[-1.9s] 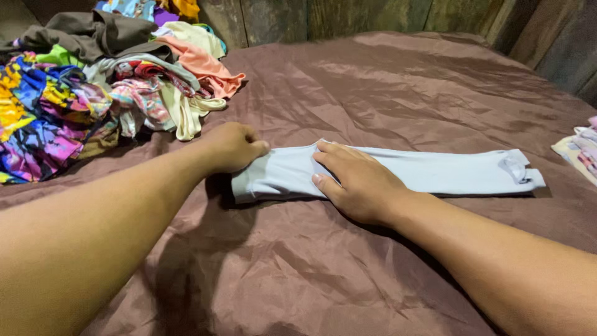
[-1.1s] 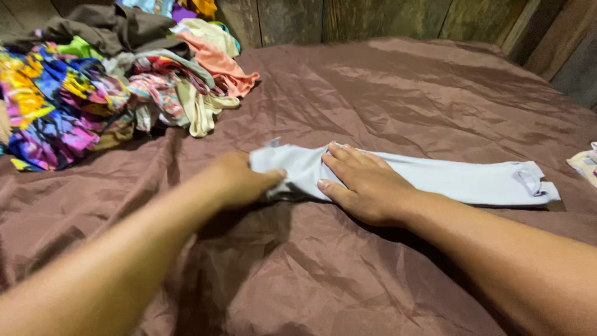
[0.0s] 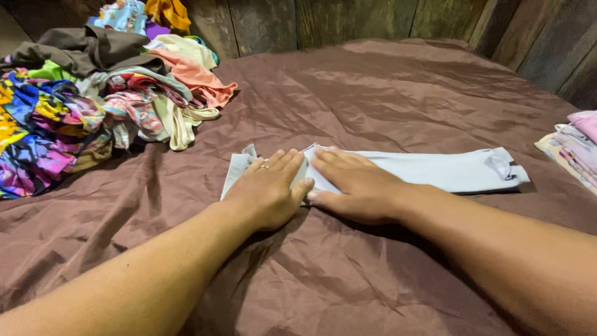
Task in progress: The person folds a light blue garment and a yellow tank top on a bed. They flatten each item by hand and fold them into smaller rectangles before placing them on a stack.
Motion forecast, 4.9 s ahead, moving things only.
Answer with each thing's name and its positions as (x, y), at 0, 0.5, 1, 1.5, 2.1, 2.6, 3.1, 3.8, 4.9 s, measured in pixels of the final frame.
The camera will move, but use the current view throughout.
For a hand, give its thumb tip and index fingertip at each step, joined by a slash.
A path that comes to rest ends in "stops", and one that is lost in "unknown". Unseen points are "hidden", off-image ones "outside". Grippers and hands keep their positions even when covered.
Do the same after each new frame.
light blue leggings: (381, 168) (371, 178) (384, 175) (393, 177) (377, 179) (369, 179) stops
left hand: (310, 183)/(302, 152) (314, 184)/(306, 163) (370, 151)/(358, 148) (386, 187)/(380, 165) (368, 184)/(363, 173) (340, 138)/(335, 140) (335, 164)/(333, 157) (333, 159)/(337, 154) (323, 162)/(309, 153)
right hand: (316, 197)/(315, 157) (448, 185)/(442, 168) (466, 175)/(469, 162) (468, 190)/(469, 161) (392, 179)/(392, 154) (393, 180)/(391, 152) (393, 179)/(385, 153) stops

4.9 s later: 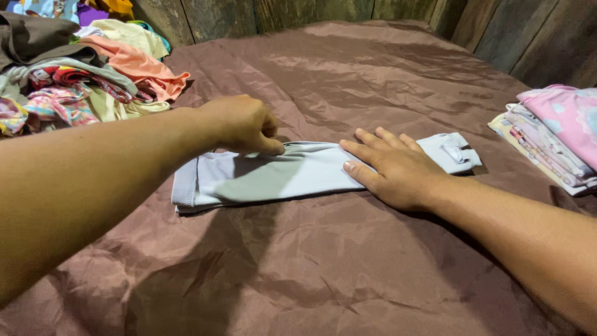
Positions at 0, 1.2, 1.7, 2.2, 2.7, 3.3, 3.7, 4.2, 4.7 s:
light blue leggings: (323, 169) (310, 167) (310, 167) (310, 167) (310, 167) (310, 167) (331, 165) (323, 166) (341, 165)
left hand: (275, 153)/(261, 145) (327, 179)/(310, 140) (325, 179)/(307, 139) (319, 171)/(307, 131) (242, 189)/(209, 156) (205, 198)/(186, 152) (203, 182)/(191, 178) (209, 135)/(185, 115) (322, 168)/(319, 159)
right hand: (348, 168)/(342, 141) (420, 131)/(434, 100) (395, 162)/(402, 132) (325, 157)/(332, 131) (329, 162)/(341, 133) (236, 191)/(235, 159) (239, 194)/(238, 162) (411, 147)/(423, 118) (441, 158)/(460, 160)

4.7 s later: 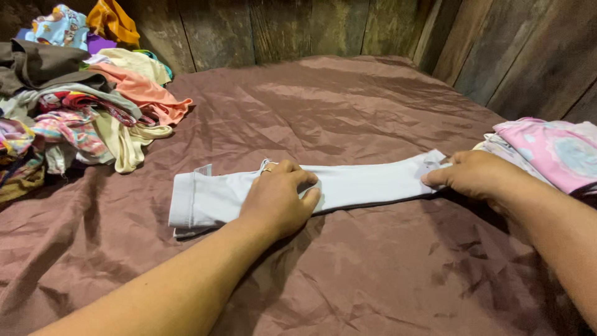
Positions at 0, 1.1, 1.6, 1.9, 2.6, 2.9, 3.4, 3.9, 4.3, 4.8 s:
light blue leggings: (331, 187) (289, 192) (290, 193) (289, 194) (288, 189) (258, 195) (250, 198) (253, 191) (304, 181) (307, 183)
left hand: (315, 190)/(311, 182) (292, 168)/(291, 180) (282, 176)/(272, 161) (278, 184)/(277, 182) (275, 185)/(276, 178) (228, 179)/(222, 150) (196, 213)/(178, 214) (219, 146)/(215, 153) (290, 137)/(280, 120) (292, 194)/(277, 158)
right hand: (422, 180)/(440, 181) (322, 188)/(319, 179) (337, 182)/(330, 176) (313, 196)/(314, 167) (319, 168)/(326, 148) (274, 198)/(276, 169) (254, 208)/(258, 175) (261, 184)/(266, 162) (320, 125)/(309, 145) (318, 166)/(325, 154)

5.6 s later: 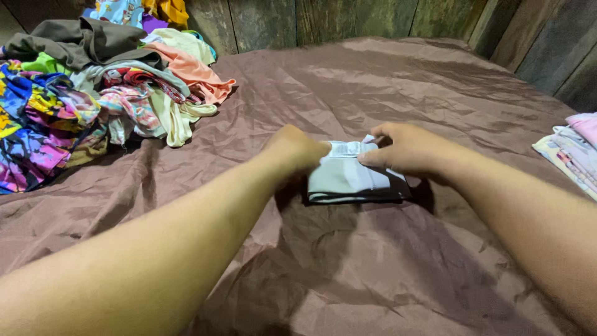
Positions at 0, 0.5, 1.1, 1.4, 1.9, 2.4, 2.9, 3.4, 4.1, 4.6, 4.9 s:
light blue leggings: (354, 174) (357, 163) (368, 191) (381, 209) (368, 192) (377, 182) (382, 180) (366, 197) (377, 189) stops
left hand: (327, 147)/(311, 155) (340, 148)/(339, 139) (341, 201)/(341, 178) (374, 184)/(358, 148) (353, 176)/(336, 165) (378, 151)/(363, 142) (370, 216)/(370, 191) (372, 206)/(365, 163) (385, 214)/(368, 167) (385, 213)/(364, 162) (389, 220)/(365, 163)
right hand: (361, 158)/(367, 142) (368, 162)/(378, 151) (419, 195)/(391, 174) (367, 163)/(353, 152) (385, 173)/(386, 154) (390, 171)/(388, 155) (403, 205)/(406, 191) (367, 184)/(366, 152) (365, 162)/(359, 137) (396, 196)/(398, 157) (412, 201)/(410, 169)

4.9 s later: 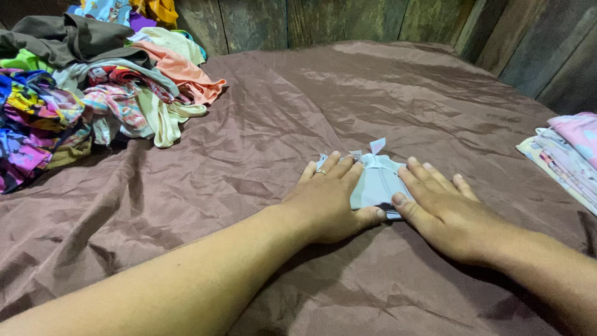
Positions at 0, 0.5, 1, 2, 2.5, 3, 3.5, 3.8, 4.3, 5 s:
light blue leggings: (371, 187) (376, 186) (361, 182) (317, 187) (340, 188) (375, 190) (323, 187) (327, 187) (350, 199) (352, 194)
left hand: (380, 219)/(356, 163) (375, 216)/(359, 156) (327, 153)/(298, 114) (277, 160)/(279, 172) (265, 162)/(232, 148) (254, 162)/(222, 143) (259, 173)/(233, 146) (274, 146)/(246, 118) (384, 168)/(362, 172) (361, 175)/(343, 164)
right hand: (403, 199)/(401, 168) (373, 171)/(378, 178) (391, 133)/(380, 129) (321, 194)/(352, 174) (428, 141)/(420, 150) (507, 156)/(487, 158) (373, 166)/(372, 163) (379, 192)/(379, 173) (398, 181)/(387, 170) (424, 189)/(423, 167)

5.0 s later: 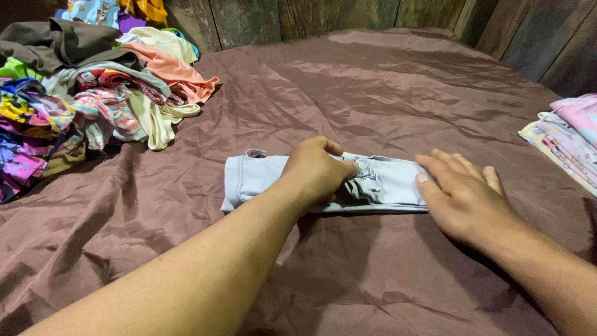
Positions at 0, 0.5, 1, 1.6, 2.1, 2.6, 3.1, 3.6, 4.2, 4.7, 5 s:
light blue leggings: (347, 189) (372, 188) (367, 185) (367, 185) (325, 183) (324, 182) (323, 180) (370, 167) (388, 170) (393, 177) (403, 177)
left hand: (355, 168)/(338, 158) (374, 175)/(370, 166) (361, 178)/(353, 153) (361, 180)/(350, 148) (246, 160)/(189, 150) (266, 186)/(233, 181) (258, 170)/(255, 169) (384, 90)/(353, 80) (365, 205)/(362, 173) (373, 195)/(363, 187) (381, 169)/(378, 157)
right hand: (421, 180)/(420, 158) (393, 172)/(390, 147) (382, 187)/(388, 152) (383, 177)/(381, 144) (361, 180)/(355, 158) (350, 179)/(351, 157) (353, 180)/(351, 156) (408, 110)/(382, 123) (421, 149)/(418, 147) (433, 173)/(436, 166) (422, 136)/(423, 126)

